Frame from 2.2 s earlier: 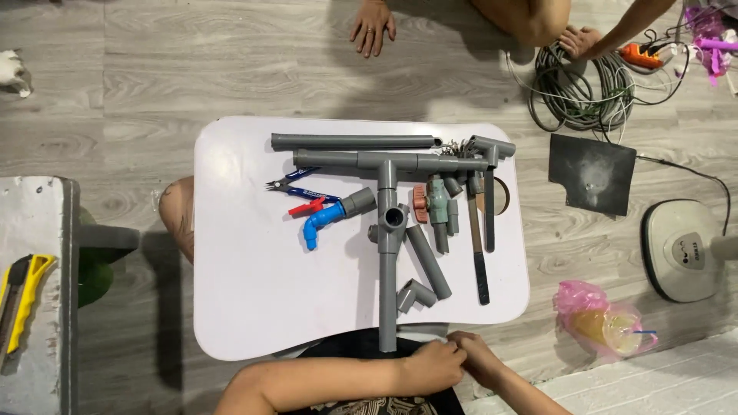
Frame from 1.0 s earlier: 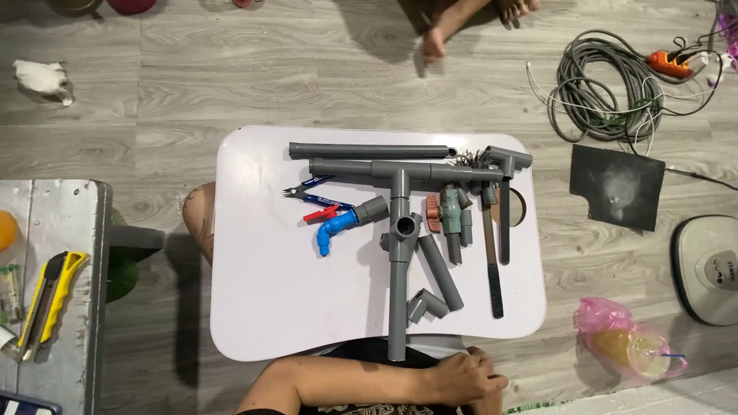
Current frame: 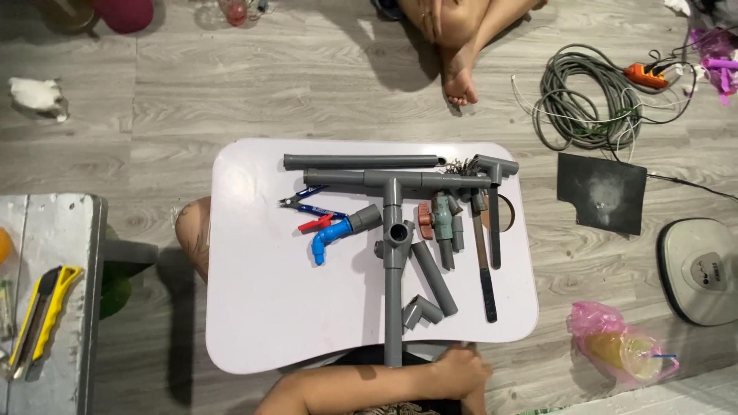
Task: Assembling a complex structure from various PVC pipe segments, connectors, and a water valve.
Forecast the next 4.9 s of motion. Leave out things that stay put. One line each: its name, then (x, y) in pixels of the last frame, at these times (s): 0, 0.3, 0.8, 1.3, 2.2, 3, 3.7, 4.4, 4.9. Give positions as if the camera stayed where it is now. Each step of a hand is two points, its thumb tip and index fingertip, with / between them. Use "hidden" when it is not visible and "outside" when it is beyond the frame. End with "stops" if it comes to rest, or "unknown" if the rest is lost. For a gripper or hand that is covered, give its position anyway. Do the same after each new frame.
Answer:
small white and dark packet: hidden hidden hidden hidden hidden (536, 355) (548, 127) (588, 27) (588, 27)
left hand: (472, 378)/(478, 370) (463, 352)/(460, 351) (460, 351)/(464, 355) (457, 354)/(465, 361) (453, 360)/(458, 362) (452, 357)/(446, 360) (447, 351)/(446, 352) (439, 348)/(445, 347) (453, 368)/(448, 362)
right hand: (452, 400)/(452, 393) (451, 360)/(454, 349) (453, 366)/(455, 344) (461, 361)/(444, 364) (458, 368)/(450, 387) (539, 354)/(538, 361) (543, 105)/(537, 112) (485, 138)/(481, 134) (461, 200)/(458, 194)

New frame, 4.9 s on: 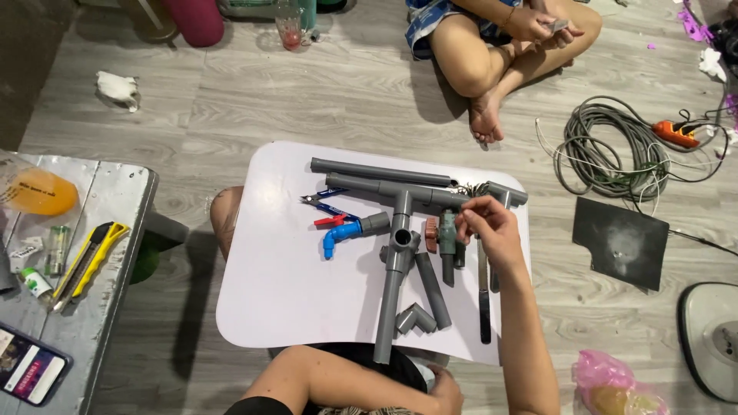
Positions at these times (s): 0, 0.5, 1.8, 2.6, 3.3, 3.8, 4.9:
large gray T-shaped PVC pipe assembly: (401, 221) (401, 221) (404, 225) (419, 212) (421, 210) (430, 208) (494, 184)
left hand: (450, 399)/(445, 392) (441, 387)/(447, 373) (355, 189)/(370, 178) (340, 181)/(336, 166) (339, 176)/(333, 153) (334, 171)/(332, 152) (390, 263)/(408, 256)
right hand: (467, 215)/(465, 210) (477, 220)/(475, 215) (399, 245)/(406, 229) (417, 238)/(421, 218) (415, 238)/(420, 218) (420, 237)/(428, 216) (473, 209)/(493, 187)

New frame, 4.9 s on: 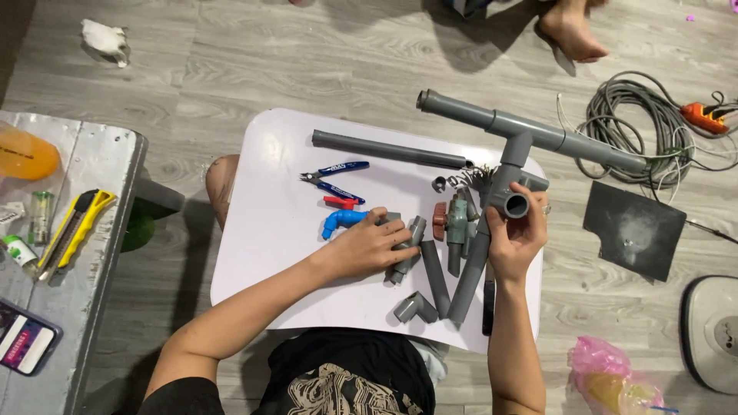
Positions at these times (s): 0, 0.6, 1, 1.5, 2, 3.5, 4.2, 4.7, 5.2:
large gray T-shaped PVC pipe assembly: (507, 173) (504, 177) (510, 177) (478, 190) (469, 196) (479, 189) (474, 207) (461, 211) (461, 213)
small gray PVC tee fitting with pipe stub: (406, 251) (406, 251) (412, 251) (324, 159) (312, 169) (326, 164) (329, 224) (322, 241) (324, 246)
left hand: (392, 254)/(411, 248) (388, 238)/(404, 223) (400, 253)/(400, 239) (343, 178)/(325, 149) (335, 172)/(334, 151) (282, 188)/(344, 134) (312, 231)/(362, 184) (351, 206)/(376, 209) (357, 207)/(374, 231)
right hand: (486, 204)/(510, 182) (482, 207)/(505, 185) (488, 207)/(511, 186) (464, 226)/(484, 204) (457, 233)/(473, 211) (475, 228)/(489, 202) (483, 246)/(489, 220) (471, 250)/(474, 225) (472, 252)/(472, 228)

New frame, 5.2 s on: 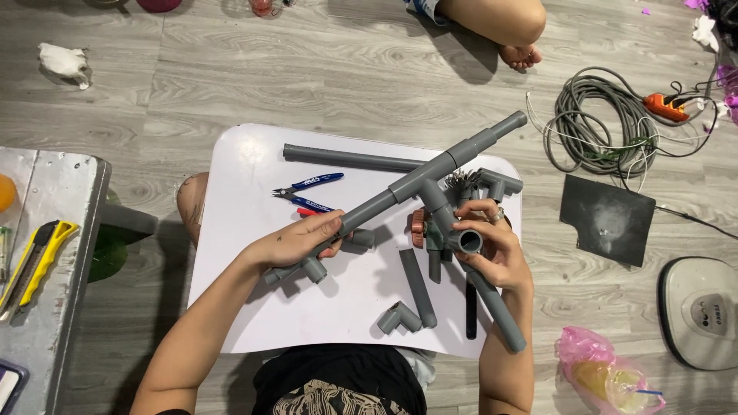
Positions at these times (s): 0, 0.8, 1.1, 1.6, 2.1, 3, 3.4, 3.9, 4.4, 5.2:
left hand: (335, 216)/(355, 239) (331, 216)/(356, 220) (325, 224)/(361, 205) (324, 229)/(360, 199) (322, 251)/(344, 212) (321, 253)/(347, 220) (320, 255)/(337, 225) (321, 253)/(340, 224) (319, 255)/(334, 227) (308, 213)/(360, 197)

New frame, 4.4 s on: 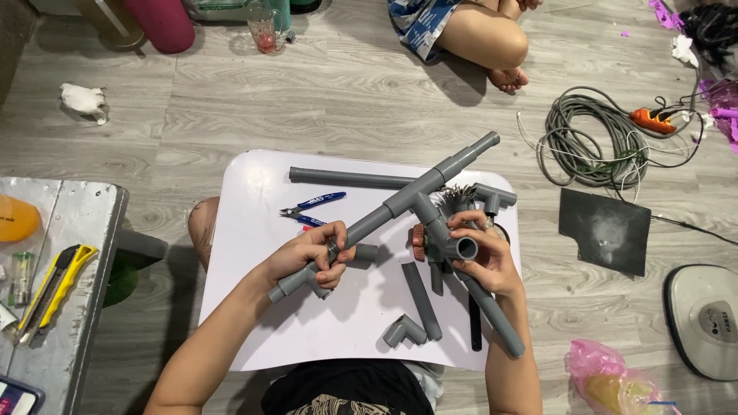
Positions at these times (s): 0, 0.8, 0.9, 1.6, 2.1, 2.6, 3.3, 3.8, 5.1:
large gray T-shaped PVC pipe assembly: (434, 226) (438, 224) (441, 220) (430, 216) (421, 223) (425, 228) (426, 231) (425, 230) (433, 249)
small gray PVC tee fitting with pipe stub: (303, 277) (308, 264) (312, 253) (292, 214) (280, 226) (287, 226) (288, 225) (288, 226) (302, 237)
left hand: (323, 269)/(337, 241) (313, 227)/(361, 212) (302, 219)/(357, 204) (308, 220)/(328, 180) (301, 235)/(327, 192) (305, 239)/(332, 197) (307, 236)/(334, 198) (304, 231)/(334, 197) (319, 248)/(350, 224)
right hand: (451, 261)/(449, 236) (456, 259)/(456, 233) (457, 255)/(459, 230) (433, 254)/(441, 228) (430, 269)/(454, 205) (464, 252)/(445, 200) (460, 250)/(435, 220) (462, 252)/(437, 224) (459, 258)/(446, 206)

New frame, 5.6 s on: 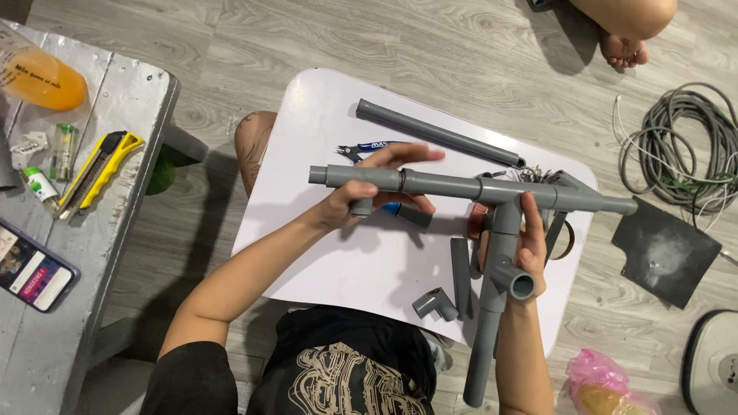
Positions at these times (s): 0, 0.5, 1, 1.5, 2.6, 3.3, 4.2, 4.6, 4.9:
large gray T-shaped PVC pipe assembly: (504, 240) (580, 229) outside outside (419, 200) (362, 189) (363, 192) (356, 181) (360, 188)
small gray PVC tee fitting with pipe stub: (361, 180) (471, 115) outside outside (268, 127) (221, 88) (247, 76) (224, 79) (226, 88)
blue tap with red handle and gray adapter: (393, 209) (393, 209) (393, 209) (393, 209) (393, 209) (411, 203) (541, 239) (446, 233) (428, 205)
left hand: (372, 192)/(426, 153) (395, 195)/(421, 165) (408, 215)/(428, 207) (418, 219)/(426, 208) (395, 163)/(415, 124) (341, 122)/(371, 127) (348, 122)/(381, 132) (333, 111)/(366, 118) (342, 120)/(370, 124)
right hand: (525, 253)/(533, 190) (609, 242)/(634, 187) outside outside (430, 210)/(435, 170) (435, 227)/(450, 208) (482, 222)/(500, 194) (401, 254)/(393, 248) (391, 250)/(391, 232)

